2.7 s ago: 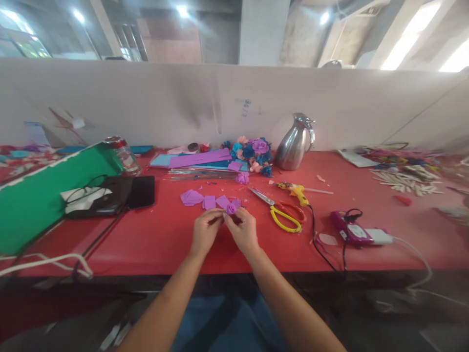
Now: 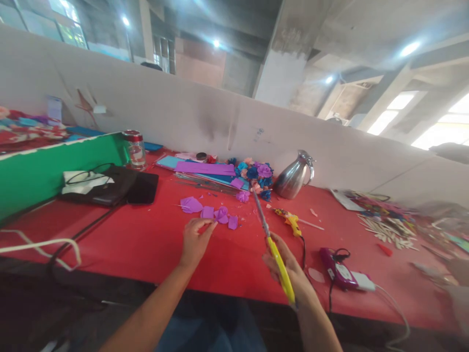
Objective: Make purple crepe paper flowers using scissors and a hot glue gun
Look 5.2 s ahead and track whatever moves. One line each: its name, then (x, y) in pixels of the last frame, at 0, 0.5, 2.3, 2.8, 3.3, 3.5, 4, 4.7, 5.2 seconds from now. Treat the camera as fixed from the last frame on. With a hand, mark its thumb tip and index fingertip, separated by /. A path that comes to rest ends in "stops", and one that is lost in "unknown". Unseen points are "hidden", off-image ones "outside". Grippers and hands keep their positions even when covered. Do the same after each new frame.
purple crepe paper flower bud on a stem: (221, 213) (231, 216) (227, 214) (227, 215) (227, 215) (228, 215) (229, 217) stops
yellow-handled scissors: (271, 244) (251, 266) (248, 262) (253, 265) (261, 265) (262, 263) stops
right hand: (264, 256)/(265, 235) (247, 266)/(242, 257) (241, 265)/(241, 255) (245, 271)/(246, 257) (256, 275)/(253, 256) (259, 272)/(255, 255) (258, 264)/(253, 255) (255, 266)/(253, 252) (258, 268)/(256, 255)

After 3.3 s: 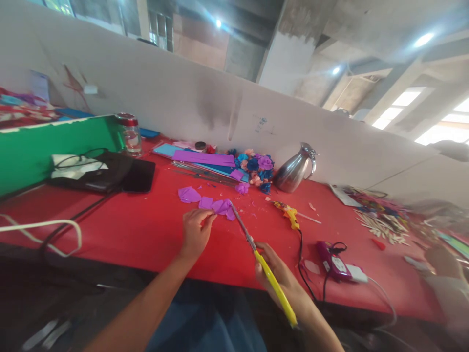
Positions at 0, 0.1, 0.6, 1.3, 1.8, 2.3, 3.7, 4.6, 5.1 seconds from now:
purple crepe paper flower bud on a stem: (225, 206) (226, 206) (227, 208) (227, 209) (228, 210) (229, 214) (231, 217) (231, 217) (230, 213)
yellow-handled scissors: (259, 256) (260, 254) (261, 252) (260, 251) (263, 252) (273, 256) (282, 256) (283, 255) (283, 249)
left hand: (215, 214)/(217, 215) (215, 215)/(217, 215) (216, 216)/(218, 217) (216, 216)/(218, 216) (216, 216)/(218, 217) (218, 217)/(220, 217) (224, 219)/(225, 222) (224, 219)/(225, 222) (219, 217)/(221, 217)
right hand: (254, 266)/(251, 247) (256, 264)/(252, 246) (256, 256)/(251, 246) (253, 257)/(250, 244) (255, 260)/(253, 246) (268, 266)/(264, 246) (292, 263)/(277, 242) (295, 259)/(279, 242) (279, 260)/(278, 242)

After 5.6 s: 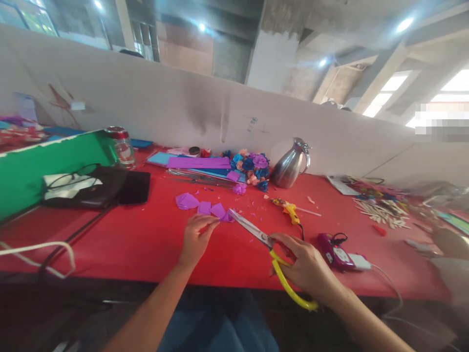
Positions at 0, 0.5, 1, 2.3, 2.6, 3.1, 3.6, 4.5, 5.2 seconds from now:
purple crepe paper flower bud on a stem: (228, 216) (230, 216) (226, 212) (220, 210) (220, 209) (221, 212) (224, 215) stops
yellow-handled scissors: (273, 252) (275, 251) (278, 251) (254, 254) (255, 254) (268, 252) (275, 247) stops
right hand: (272, 264)/(269, 239) (280, 258)/(270, 240) (274, 261)/(274, 241) (249, 265)/(253, 244) (252, 262)/(253, 244) (267, 262)/(266, 239) (284, 254)/(272, 235) stops

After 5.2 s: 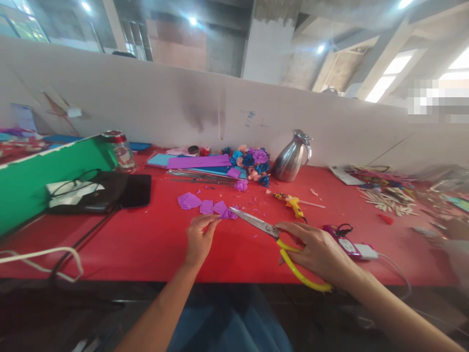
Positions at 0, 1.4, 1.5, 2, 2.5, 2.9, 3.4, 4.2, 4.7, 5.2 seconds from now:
purple crepe paper flower bud on a stem: (226, 213) (214, 204) (212, 203) (231, 187) (228, 180) (231, 182) (232, 185) (223, 180) (211, 180) (213, 181)
yellow-handled scissors: (280, 242) (265, 220) stops
left hand: (218, 220)/(219, 218) (215, 217)/(215, 218) (216, 215)/(215, 216) (229, 199)/(231, 199) (231, 191)/(231, 193) (227, 192)/(228, 193) (230, 194)/(231, 194) (224, 189)/(224, 188) (212, 187)/(209, 188) (210, 187)/(209, 187)
right hand: (289, 247)/(275, 230) (270, 222)/(269, 216) (269, 221)/(268, 214) (228, 197)/(228, 198) (229, 190)/(227, 190) (231, 191)/(230, 191) (233, 193)/(231, 193) (235, 190)/(232, 191) (225, 212)/(224, 211) (227, 213)/(223, 211)

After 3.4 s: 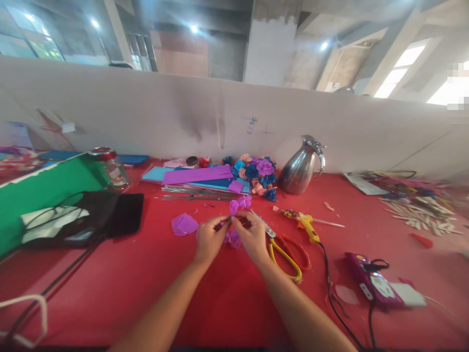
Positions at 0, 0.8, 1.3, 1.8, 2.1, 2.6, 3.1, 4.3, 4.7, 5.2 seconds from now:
purple crepe paper flower bud on a stem: (233, 208) (222, 202) (209, 201) (211, 203) (187, 195) (210, 204) (214, 211) (207, 214) (203, 215) (194, 209)
left hand: (231, 220)/(232, 218) (224, 215)/(224, 212) (210, 210)/(207, 210) (208, 210)/(208, 209) (188, 207)/(189, 209) (216, 219)/(216, 215) (222, 221)/(222, 221) (227, 225)/(228, 215) (226, 224)/(224, 222) (208, 218)/(208, 215)
right hand: (234, 219)/(233, 217) (237, 216)/(233, 214) (227, 239)/(225, 237) (229, 238)/(225, 236) (230, 234)/(225, 229) (234, 225)/(229, 225) (231, 224)/(231, 217) (232, 232)/(233, 214) (227, 231)/(230, 220) (235, 226)/(226, 223)

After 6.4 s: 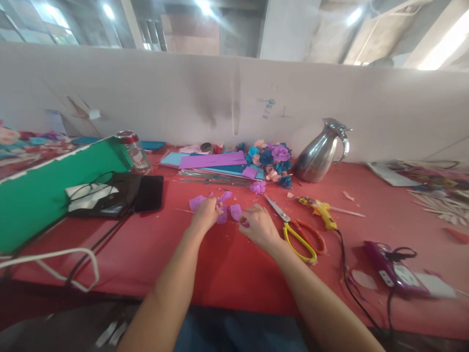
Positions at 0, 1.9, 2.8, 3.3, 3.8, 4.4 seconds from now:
purple crepe paper flower bud on a stem: (224, 198) (221, 188) (257, 229) (250, 289) (251, 282) (251, 282)
yellow hot glue gun: (321, 209) (321, 209) (337, 209) (320, 231) (287, 243) (287, 242)
purple crepe paper petal: (243, 220) (236, 203) (250, 251) (254, 251) stops
left hand: (219, 211)/(222, 209) (240, 205)/(236, 204) (256, 242)/(258, 241) (233, 278)/(254, 266) (236, 272)/(256, 256) (238, 270)/(258, 255)
right hand: (243, 225)/(241, 227) (286, 204)/(280, 199) (325, 213)/(326, 213) (307, 246)/(312, 243) (286, 258)/(290, 266) (285, 256)/(286, 259)

